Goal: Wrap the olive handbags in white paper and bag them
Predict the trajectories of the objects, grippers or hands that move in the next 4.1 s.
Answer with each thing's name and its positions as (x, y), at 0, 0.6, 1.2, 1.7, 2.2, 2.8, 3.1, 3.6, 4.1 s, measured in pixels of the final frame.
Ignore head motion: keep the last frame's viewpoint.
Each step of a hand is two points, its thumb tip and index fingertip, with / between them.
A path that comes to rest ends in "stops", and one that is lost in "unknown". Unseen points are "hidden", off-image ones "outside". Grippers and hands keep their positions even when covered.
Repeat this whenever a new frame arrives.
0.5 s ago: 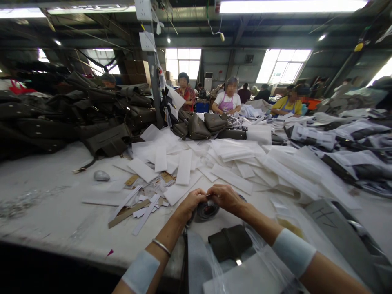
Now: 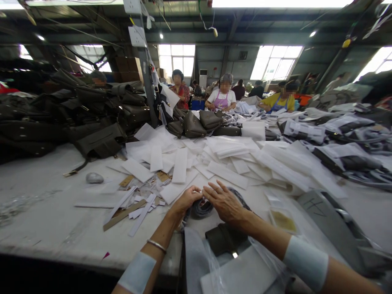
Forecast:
coiled dark bag strap: (202, 207) (201, 199) (200, 198) (200, 198) (201, 200) (200, 204) (200, 205) (201, 206) (201, 202)
right hand: (215, 202)/(201, 193) (345, 213)/(333, 207) (383, 241)/(377, 244) outside (374, 281)/(375, 288) (197, 193)/(203, 183) (199, 193)/(205, 188) (202, 194)/(199, 189) (202, 195)/(200, 193)

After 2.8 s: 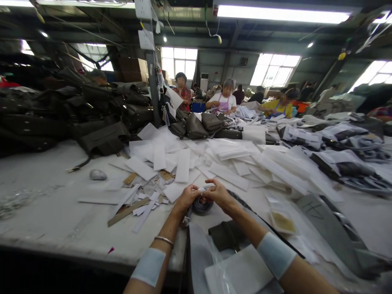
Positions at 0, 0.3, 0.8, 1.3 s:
right hand: (201, 192)/(205, 183) (202, 192)/(207, 188) (205, 194)/(201, 188) (204, 194)/(201, 193)

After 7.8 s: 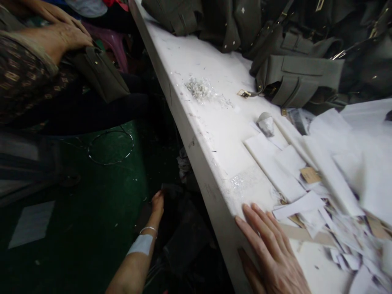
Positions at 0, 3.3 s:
right hand: (249, 247)/(236, 220) (247, 238)/(230, 204)

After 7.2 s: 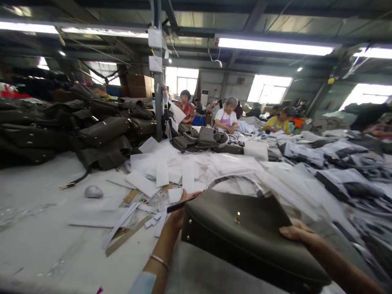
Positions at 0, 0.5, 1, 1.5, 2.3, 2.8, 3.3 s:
olive handbag with gold clasp: (245, 237) (239, 253) (226, 244) stops
left hand: (190, 191)/(202, 198) (231, 285)/(230, 238) (225, 286)/(221, 241) (222, 260)/(220, 244) outside/(213, 254) (221, 290)/(210, 239) (196, 202)/(192, 197)
right hand: (277, 225)/(278, 236) outside/(255, 249) (252, 291)/(231, 240) (241, 262)/(222, 247) (229, 273)/(217, 242) (219, 270)/(208, 240) (220, 269)/(209, 239)

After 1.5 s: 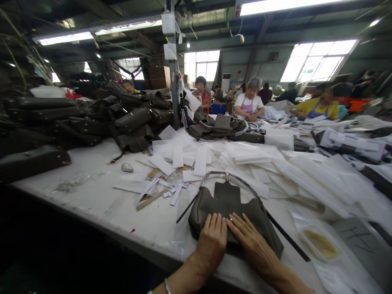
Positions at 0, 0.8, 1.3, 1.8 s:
left hand: (225, 231)/(226, 219) (220, 256)/(217, 224) (222, 253)/(216, 214) (205, 183)/(203, 178)
right hand: (244, 237)/(226, 221) (230, 241)/(222, 217) (222, 237)/(214, 214) (222, 237)/(214, 213)

